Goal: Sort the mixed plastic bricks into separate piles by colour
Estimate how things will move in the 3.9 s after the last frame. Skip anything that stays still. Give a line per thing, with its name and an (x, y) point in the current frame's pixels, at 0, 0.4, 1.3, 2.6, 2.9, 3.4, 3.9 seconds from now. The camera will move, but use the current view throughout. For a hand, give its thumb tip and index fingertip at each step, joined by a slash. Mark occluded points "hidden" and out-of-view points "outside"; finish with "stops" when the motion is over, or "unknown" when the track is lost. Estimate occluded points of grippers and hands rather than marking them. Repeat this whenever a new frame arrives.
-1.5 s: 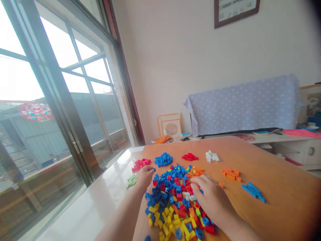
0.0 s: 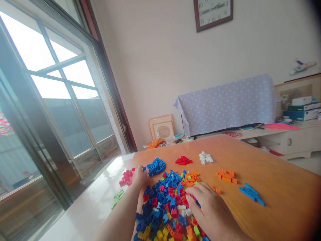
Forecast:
right hand: (191, 196)/(186, 197) (191, 196)/(186, 198) (191, 196)/(187, 199) (188, 217)/(184, 211) (188, 215)/(184, 212) stops

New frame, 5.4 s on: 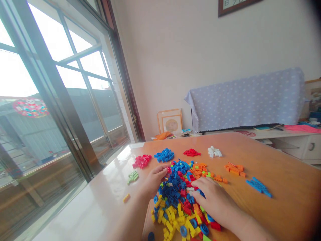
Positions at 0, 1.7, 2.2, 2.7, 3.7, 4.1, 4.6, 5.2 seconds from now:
small pink brick: (169, 170) (141, 159) hidden hidden hidden hidden hidden hidden
left hand: (168, 169)/(171, 167) (145, 162)/(142, 159) (147, 160)/(145, 159) (165, 172)/(166, 167) (183, 179)/(184, 175) (202, 210)/(200, 192) (189, 188)/(193, 190) (233, 235)/(236, 220)
right hand: (193, 191)/(192, 189) (193, 187)/(190, 186) (196, 187)/(191, 185) (200, 187)/(195, 188) (213, 183)/(208, 185) (212, 187)/(208, 188) (222, 181)/(219, 185) (222, 181)/(222, 188)

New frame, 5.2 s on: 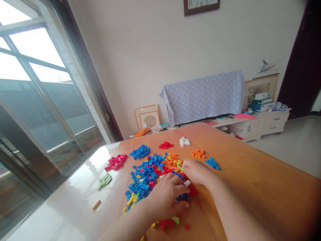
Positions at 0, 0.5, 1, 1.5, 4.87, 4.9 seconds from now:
left hand: (189, 208)/(192, 196) (176, 189)/(182, 186) (190, 196)/(191, 194) (183, 183)/(185, 187) (172, 160)/(173, 159) (172, 162)/(174, 161)
right hand: (186, 167)/(186, 172) (186, 167)/(184, 171) (185, 166)/(184, 169) (182, 164)/(184, 170) (186, 149)/(183, 151) (185, 149)/(183, 152)

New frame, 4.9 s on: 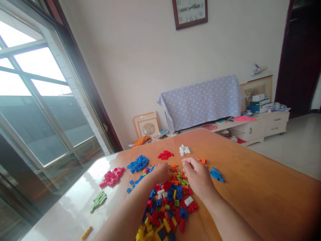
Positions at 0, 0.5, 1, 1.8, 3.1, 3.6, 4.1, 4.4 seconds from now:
small blue brick: hidden hidden (135, 183) (135, 198) hidden hidden hidden hidden
left hand: (172, 174)/(174, 173) (164, 185)/(167, 187) (141, 180)/(143, 178) (139, 194)/(143, 192) (148, 203)/(148, 194) (144, 204)/(146, 202) (143, 204)/(148, 197) (145, 205)/(148, 203)
right hand: (184, 162)/(181, 164) (186, 161)/(183, 163) (185, 171)/(183, 172) (173, 183)/(171, 179) (184, 194)/(184, 194) (187, 185)/(186, 188) (177, 188)/(174, 185) (174, 193)/(170, 190)

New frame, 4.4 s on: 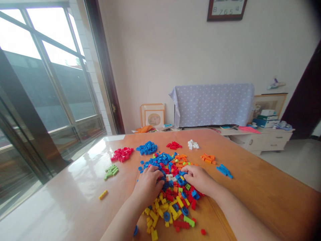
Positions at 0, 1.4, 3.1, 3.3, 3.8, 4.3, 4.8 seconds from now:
small blue brick: (183, 174) (173, 174) hidden hidden (172, 173) hidden hidden
left hand: (163, 181)/(164, 180) (171, 179)/(173, 180) (177, 190)/(173, 185) (176, 186)/(174, 179) (172, 177)/(175, 173) stops
right hand: (187, 176)/(182, 174) (176, 179)/(171, 172) unknown

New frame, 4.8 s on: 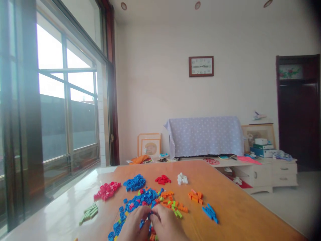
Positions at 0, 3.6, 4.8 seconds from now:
left hand: (149, 219)/(153, 215) (128, 183)/(127, 184) (137, 239)/(138, 212)
right hand: (154, 216)/(150, 216) (157, 213)/(154, 221) (153, 231)/(150, 223)

